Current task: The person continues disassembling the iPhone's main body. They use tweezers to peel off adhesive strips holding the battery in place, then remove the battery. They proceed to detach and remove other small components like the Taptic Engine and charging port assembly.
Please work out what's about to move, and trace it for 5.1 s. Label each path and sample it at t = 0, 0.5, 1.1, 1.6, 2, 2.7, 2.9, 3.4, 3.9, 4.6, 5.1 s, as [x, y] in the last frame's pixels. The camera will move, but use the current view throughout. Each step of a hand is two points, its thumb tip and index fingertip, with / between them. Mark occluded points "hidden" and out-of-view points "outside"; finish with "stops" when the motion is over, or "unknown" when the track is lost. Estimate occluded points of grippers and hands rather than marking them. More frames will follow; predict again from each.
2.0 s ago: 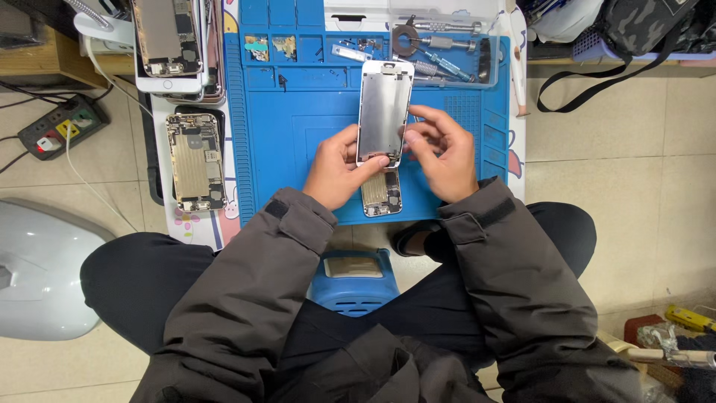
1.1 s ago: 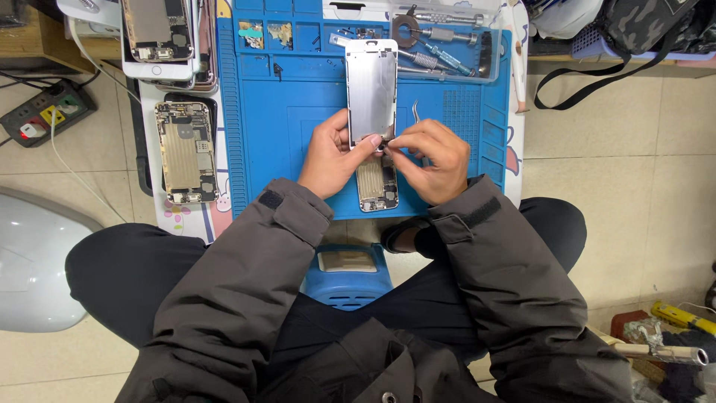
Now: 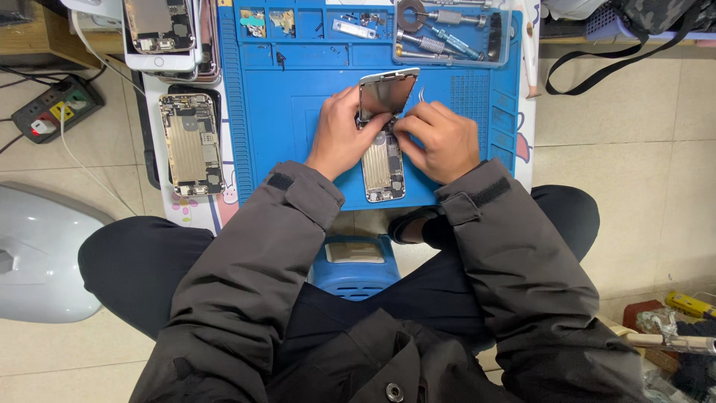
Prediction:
white iPhone screen assembly: [387, 95] [392, 102] [396, 114] [396, 114] [397, 113] [394, 114] [394, 113] [395, 121] stops
left hand: [389, 114]/[386, 107] [386, 115]/[380, 107] [388, 119]/[386, 116] [386, 116]/[385, 114] [387, 116]/[384, 114] [386, 118]/[383, 114] [386, 118]/[383, 114] [388, 118]/[385, 118] [372, 119]/[384, 116] [368, 122]/[385, 116] [374, 117]/[388, 118]
right hand: [395, 130]/[398, 131] [396, 129]/[393, 128] [392, 133]/[391, 131] [390, 139]/[391, 133] [388, 141]/[390, 133] [387, 144]/[390, 132] [388, 144]/[390, 133] [382, 143]/[391, 131] [386, 136]/[385, 128] [392, 136]/[385, 126] [392, 139]/[384, 125]

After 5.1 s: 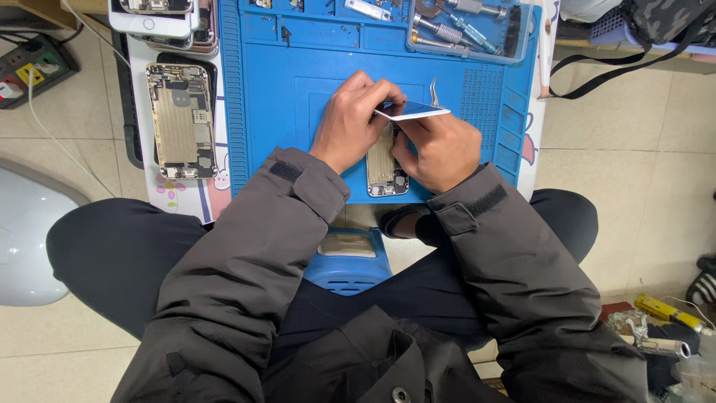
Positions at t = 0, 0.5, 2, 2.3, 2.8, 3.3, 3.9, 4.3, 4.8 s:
white iPhone screen assembly: [409, 110] [407, 115] [406, 110] [405, 113] [404, 114] [403, 105] [407, 102] [402, 114] [402, 89]
left hand: [383, 106]/[398, 108] [397, 110]/[395, 110] [396, 108]/[396, 108] [400, 111]/[396, 109] [397, 109]/[396, 109] [394, 106]/[395, 105] [394, 108]/[397, 103] [387, 111]/[403, 97] [389, 106]/[387, 109]
right hand: [400, 130]/[393, 115] [397, 131]/[399, 127] [398, 128]/[398, 120] [393, 132]/[396, 128] [406, 128]/[417, 140] [397, 130]/[403, 125] [396, 128]/[402, 124] [399, 118]/[410, 134] [402, 116]/[403, 108]

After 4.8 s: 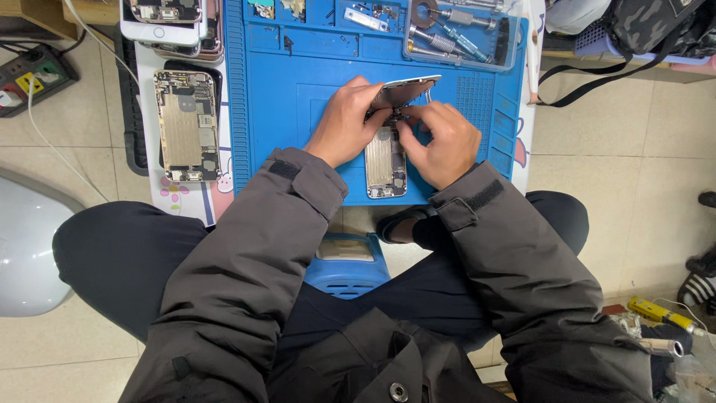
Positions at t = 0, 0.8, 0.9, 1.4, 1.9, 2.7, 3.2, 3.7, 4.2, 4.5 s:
left hand: [388, 111]/[386, 113] [388, 107]/[397, 94] [386, 110]/[393, 102] [388, 110]/[400, 90] [388, 109]/[396, 99] [387, 112]/[391, 105] [387, 112]/[391, 106] [386, 111]/[392, 108] [385, 111]/[394, 107] [388, 114]/[399, 101]
right hand: [401, 120]/[401, 112] [401, 120]/[397, 119] [401, 123]/[396, 120] [400, 125]/[393, 122] [399, 133]/[396, 128] [394, 136]/[393, 127] [402, 131]/[400, 124] [397, 133]/[394, 127] stops

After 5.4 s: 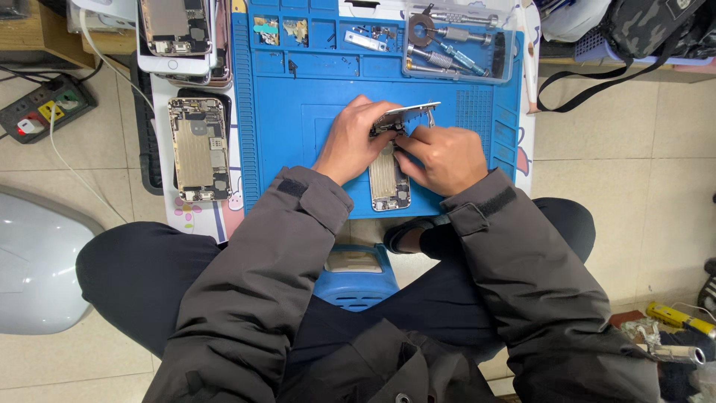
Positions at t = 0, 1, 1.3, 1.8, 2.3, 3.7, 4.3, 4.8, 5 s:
white iPhone screen assembly: [404, 114] [403, 145] [396, 109] [398, 112] [405, 115] [402, 140] stops
left hand: [392, 134]/[403, 113] [399, 134]/[401, 120] [394, 125]/[394, 120] [393, 126]/[392, 125] [391, 128]/[400, 121] stops
right hand: [395, 150]/[400, 143] [406, 143]/[425, 157] [398, 145]/[403, 148] [394, 147]/[399, 148] [405, 131]/[409, 130] [409, 144]/[419, 147] [405, 146]/[420, 156] [401, 145]/[414, 151] [401, 148]/[414, 154]

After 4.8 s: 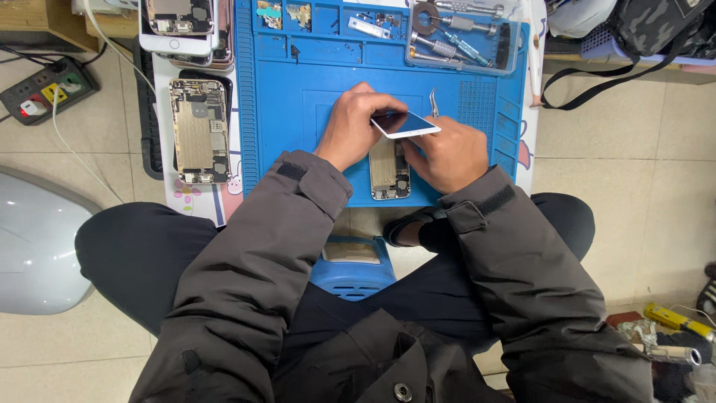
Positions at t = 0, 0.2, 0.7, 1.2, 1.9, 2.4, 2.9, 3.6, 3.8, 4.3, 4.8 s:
white iPhone screen assembly: [403, 123] [404, 123] [404, 128] [396, 147] [387, 156] [384, 157] [398, 124] [388, 133] [390, 131] [383, 129] [380, 128]
iPhone main body: [389, 162] [389, 162] [389, 162] [389, 162] [389, 162] [389, 162] [398, 128] [388, 135] [390, 133] [383, 131] [380, 130]
left hand: [400, 115]/[406, 113] [399, 116]/[406, 114] [399, 124]/[404, 114] [378, 131]/[386, 112] [380, 129]/[376, 118] [369, 128]/[377, 115] [375, 126]/[381, 114] [376, 139]/[380, 124] [379, 132]/[389, 122] [379, 130]/[385, 123] [365, 127]/[370, 121]
right hand: [402, 134]/[415, 140] [402, 136]/[415, 143] [421, 140]/[445, 105] [411, 171]/[405, 156] [395, 200]/[394, 166] [389, 203]/[386, 182] [442, 134]/[429, 116] [401, 136]/[397, 127] [398, 134]/[393, 125] [399, 131]/[392, 127] [405, 128]/[405, 125]

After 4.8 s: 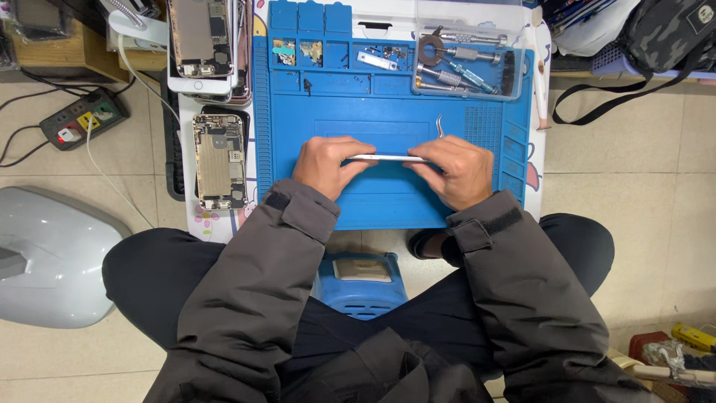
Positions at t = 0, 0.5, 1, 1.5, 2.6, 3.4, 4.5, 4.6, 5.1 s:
white iPhone screen assembly: [386, 157] [407, 155] [407, 170] [402, 155] [408, 168] [402, 140] [432, 153] [431, 150] [425, 152]
iPhone main body: [386, 159] [406, 158] [407, 175] [402, 161] [408, 171] [404, 144] [432, 157] [432, 154] [425, 155]
left hand: [371, 155]/[376, 150] [386, 148]/[392, 142] [398, 163]/[402, 163] [397, 157]/[389, 135] [396, 165]/[396, 163] [396, 146]/[405, 130] [412, 174]/[428, 166] [410, 172]/[428, 163] [407, 172]/[422, 165]
right hand: [409, 157]/[409, 154] [422, 159]/[430, 152] [414, 174]/[417, 168] [424, 161]/[422, 156] [432, 173]/[436, 171] [441, 143]/[444, 119] [446, 169]/[450, 116] [446, 170]/[446, 114] [456, 163]/[435, 127]

